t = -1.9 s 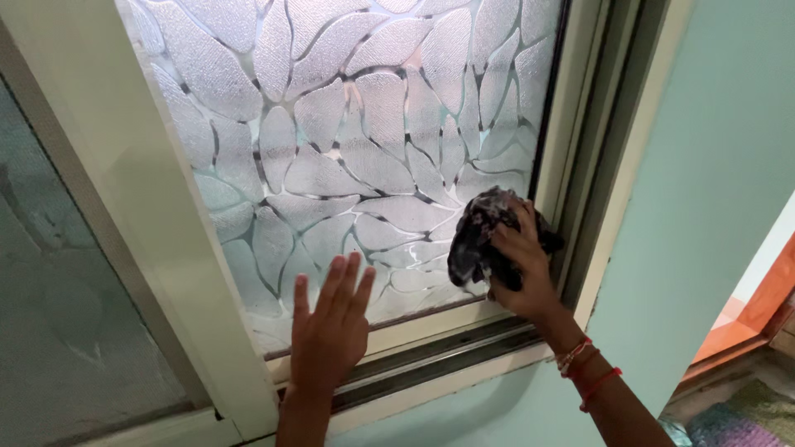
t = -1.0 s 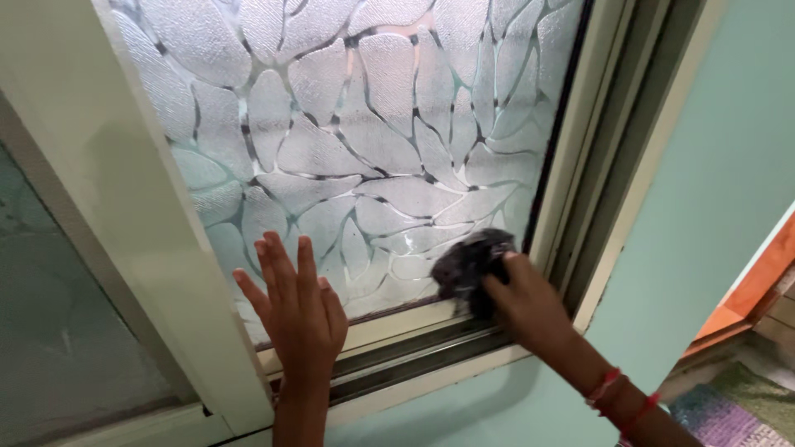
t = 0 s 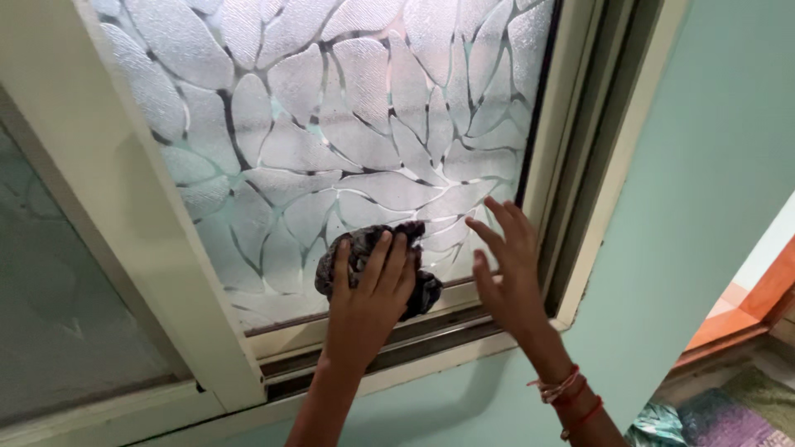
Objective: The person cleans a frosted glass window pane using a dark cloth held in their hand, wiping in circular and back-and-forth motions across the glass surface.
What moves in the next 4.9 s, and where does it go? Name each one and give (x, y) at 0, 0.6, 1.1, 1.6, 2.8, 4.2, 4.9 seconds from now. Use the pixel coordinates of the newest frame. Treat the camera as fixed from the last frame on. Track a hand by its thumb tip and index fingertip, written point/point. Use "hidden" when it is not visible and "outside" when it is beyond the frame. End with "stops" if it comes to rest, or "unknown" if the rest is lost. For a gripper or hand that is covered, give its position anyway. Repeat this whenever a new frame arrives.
dark patterned cloth: (375, 267) (288, 302) (254, 185) (288, 60) (252, 189) (490, 188) (264, 249)
left hand: (404, 283)/(407, 255) (332, 309)/(238, 290) (310, 194)/(226, 142) (356, 68)/outside (298, 221)/(208, 157) (491, 194)/(495, 154) (306, 247)/(226, 229)
right hand: (480, 251)/(470, 219) (442, 273)/(459, 222) (447, 269)/(467, 219) (437, 272)/(457, 226) (429, 288)/(452, 236) (431, 298)/(465, 234) (433, 299)/(446, 239)

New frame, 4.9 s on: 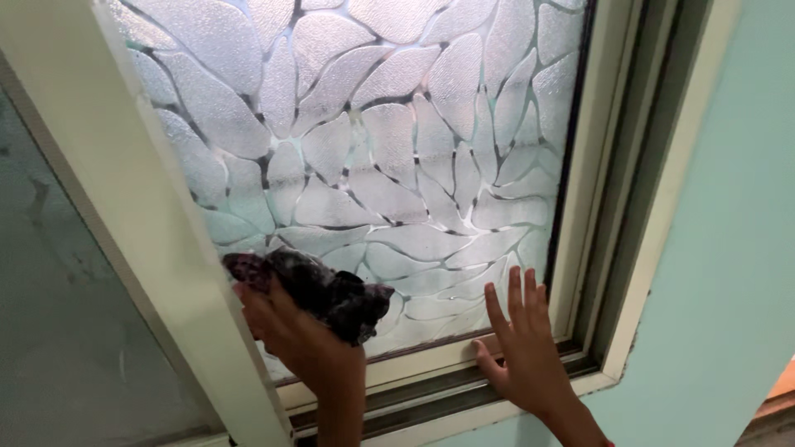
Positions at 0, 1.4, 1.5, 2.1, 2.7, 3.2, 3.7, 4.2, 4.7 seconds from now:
dark patterned cloth: (308, 294) (347, 81) (425, 64) (452, 114) (276, 202) (436, 111) (549, 126) (545, 187) (551, 175)
left hand: (348, 291)/(273, 275) (354, 99)/(332, 26) (434, 61)/(426, 2) (475, 104)/(480, 68) (346, 202)/(208, 179) (457, 101)/(443, 44) (577, 108)/(576, 65) (588, 199)/(596, 159) (568, 175)/(586, 132)
right hand: (476, 343)/(488, 281) (489, 199)/(516, 146) (491, 201)/(503, 158) (490, 217)/(486, 185) (495, 216)/(483, 185) (507, 220)/(493, 187) (503, 207)/(508, 177) (542, 172)/(552, 142) (508, 209)/(526, 175)

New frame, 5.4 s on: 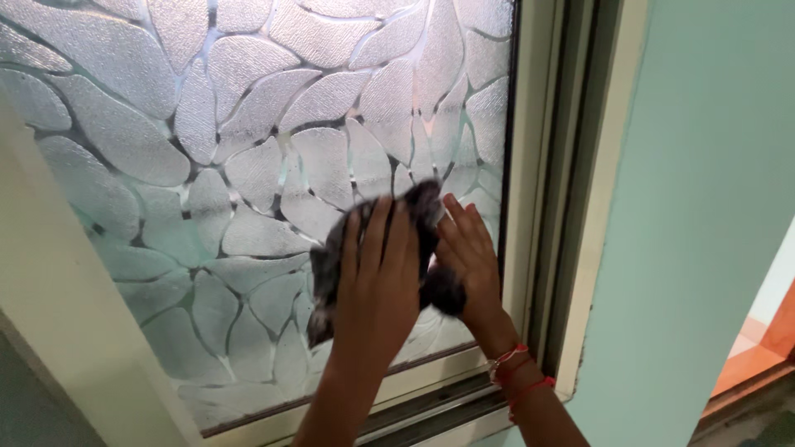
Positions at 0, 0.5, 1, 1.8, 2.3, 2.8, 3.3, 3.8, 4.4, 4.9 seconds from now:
dark patterned cloth: (383, 258) (386, 360) (325, 148) (319, 332) (314, 348) (198, 122) (213, 240) (262, 380) (281, 399) (279, 390)
left hand: (409, 257)/(406, 221) (414, 361)/(415, 325) (351, 146)/(336, 94) (339, 331)/(331, 282) (329, 350)/(325, 303) (224, 109)/(202, 53) (214, 248)/(168, 204) (273, 385)/(211, 362) (275, 407)/(234, 370) (291, 402)/(229, 353)

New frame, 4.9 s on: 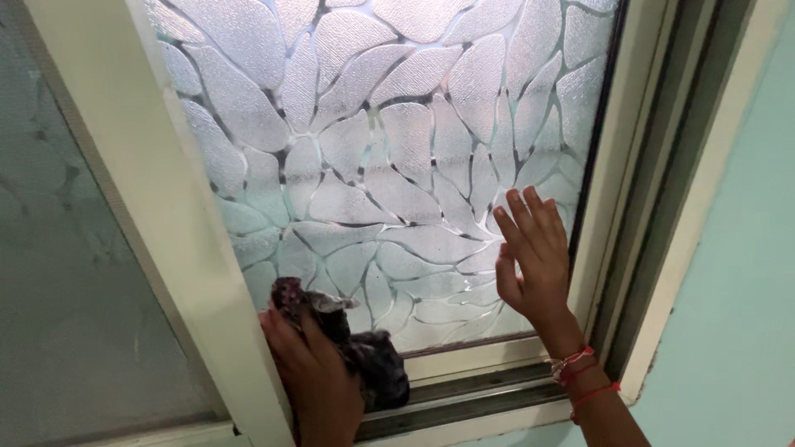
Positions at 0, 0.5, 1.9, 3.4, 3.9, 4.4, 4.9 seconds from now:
dark patterned cloth: (338, 345) (317, 213) (381, 68) (494, 92) (501, 83) (506, 154) (491, 307)
left hand: (346, 359)/(300, 304) (354, 221)/(291, 160) (323, 196)/(291, 142) (330, 220)/(326, 179) (332, 226)/(331, 183) (348, 225)/(347, 176) (359, 228)/(347, 179)
right hand: (510, 244)/(497, 207) (500, 245)/(495, 208) (318, 126)/(319, 48) (446, 121)/(471, 98) (439, 132)/(499, 31) (461, 187)/(474, 127) (467, 350)/(456, 301)

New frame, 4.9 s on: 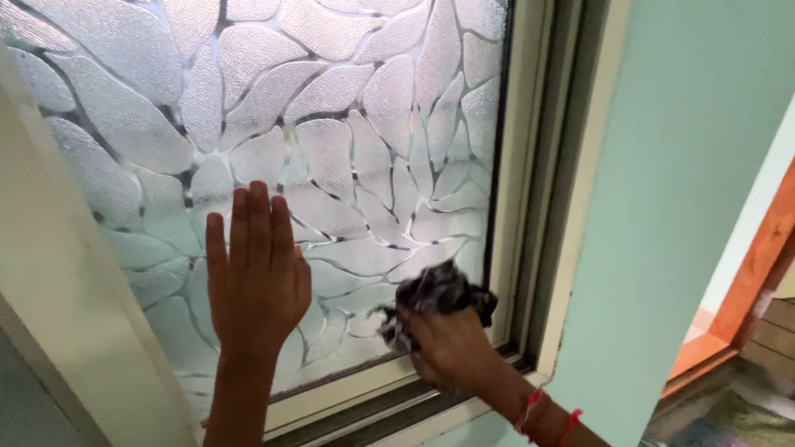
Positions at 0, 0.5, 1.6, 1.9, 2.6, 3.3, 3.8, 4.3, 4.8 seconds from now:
dark patterned cloth: (435, 308) (396, 101) (461, 181) (454, 99) (455, 299) (467, 91) (493, 200) (496, 340) (489, 83)
left hand: (293, 247)/(274, 197) (294, 245)/(279, 194) (286, 255)/(285, 200) (284, 252)/(283, 199) (287, 252)/(286, 199) (285, 251)/(283, 197) (295, 248)/(293, 198) stops
right hand: (417, 354)/(401, 307) (365, 159)/(353, 70) (454, 217)/(430, 188) (413, 151)/(436, 70) (449, 334)/(432, 297) (435, 147)/(442, 47) (466, 241)/(470, 177) (487, 378)/(473, 321) (468, 116)/(468, 26)

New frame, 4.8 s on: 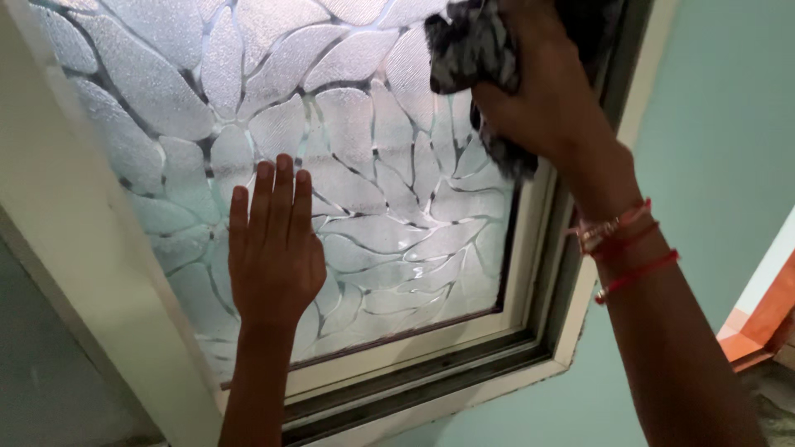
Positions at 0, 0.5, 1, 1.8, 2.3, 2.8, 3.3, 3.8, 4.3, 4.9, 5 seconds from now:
dark patterned cloth: (509, 56) (495, 207) (482, 326) (321, 361) (427, 338) (473, 222) (376, 186) (418, 270) (420, 140) (237, 211) (300, 180)
left hand: (298, 227)/(298, 172) (293, 224)/(296, 170) (294, 224)/(295, 170) (291, 225)/(291, 170) (289, 226)/(288, 172) (309, 228)/(299, 172) (319, 239)/(317, 211) (284, 229)/(298, 196) (374, 286)/(399, 258) (371, 279)/(403, 238) (363, 276)/(392, 237)
right hand: (484, 91)/outside (466, 240)/(481, 159) (471, 351)/(475, 280) (290, 423)/(266, 387) (439, 381)/(404, 339) (461, 270)/(462, 205) (363, 258)/(342, 185) (433, 295)/(398, 250) (380, 202)/(396, 114) (257, 257)/(238, 215) (314, 229)/(296, 184)

